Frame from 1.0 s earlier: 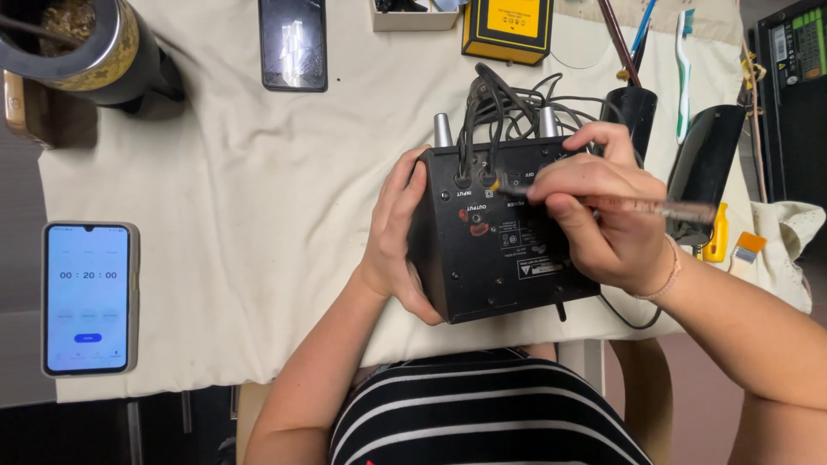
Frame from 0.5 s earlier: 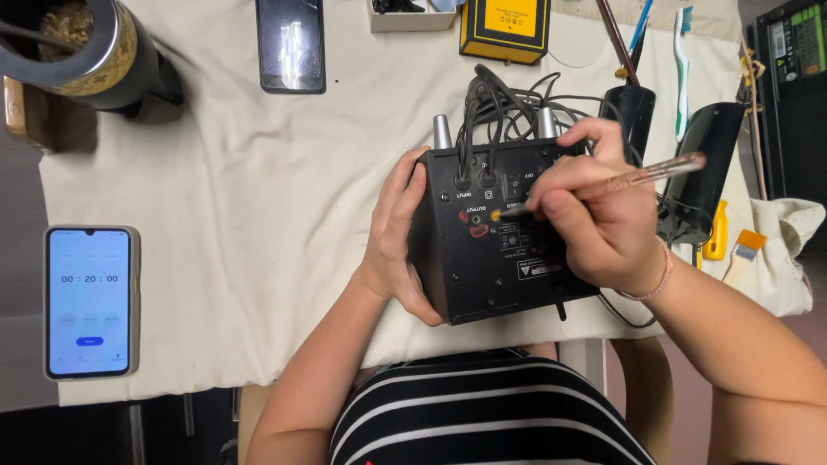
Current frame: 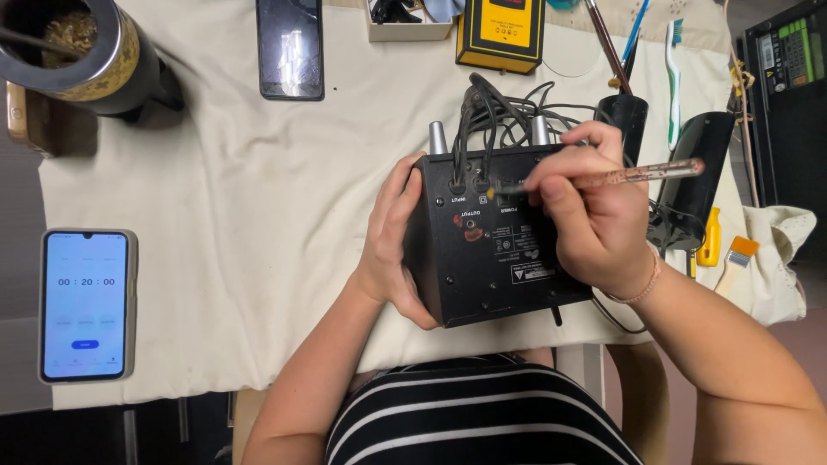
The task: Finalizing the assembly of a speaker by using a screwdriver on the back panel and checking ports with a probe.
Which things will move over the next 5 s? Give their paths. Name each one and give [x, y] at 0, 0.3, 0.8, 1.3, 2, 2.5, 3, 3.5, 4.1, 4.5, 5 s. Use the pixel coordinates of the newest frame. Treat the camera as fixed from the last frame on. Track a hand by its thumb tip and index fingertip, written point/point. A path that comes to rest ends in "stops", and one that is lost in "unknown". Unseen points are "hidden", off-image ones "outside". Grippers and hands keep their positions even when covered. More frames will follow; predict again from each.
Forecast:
thin paintbrush with a speckled pink handle: [597, 180] [594, 167] [549, 157] [543, 147] [580, 109] [581, 115] [626, 150] [569, 159] [564, 127] [582, 166] [588, 158]
left hand: [449, 317]/[417, 175] [446, 319]/[418, 175] [443, 324]/[416, 172] [444, 325]/[416, 173] [443, 324]/[419, 173] [443, 325]/[421, 173] [448, 322]/[418, 174] [454, 319]/[420, 177] [452, 320]/[418, 174] [446, 333]/[417, 173] [445, 343]/[423, 173]
right hand: [551, 179]/[528, 191] [557, 160]/[532, 175] [506, 167]/[523, 180] [497, 159]/[515, 174] [532, 120]/[524, 146] [538, 122]/[515, 141] [559, 152]/[533, 159] [517, 165]/[501, 179] [516, 140]/[489, 152] [534, 163]/[518, 188] [541, 156]/[520, 177]

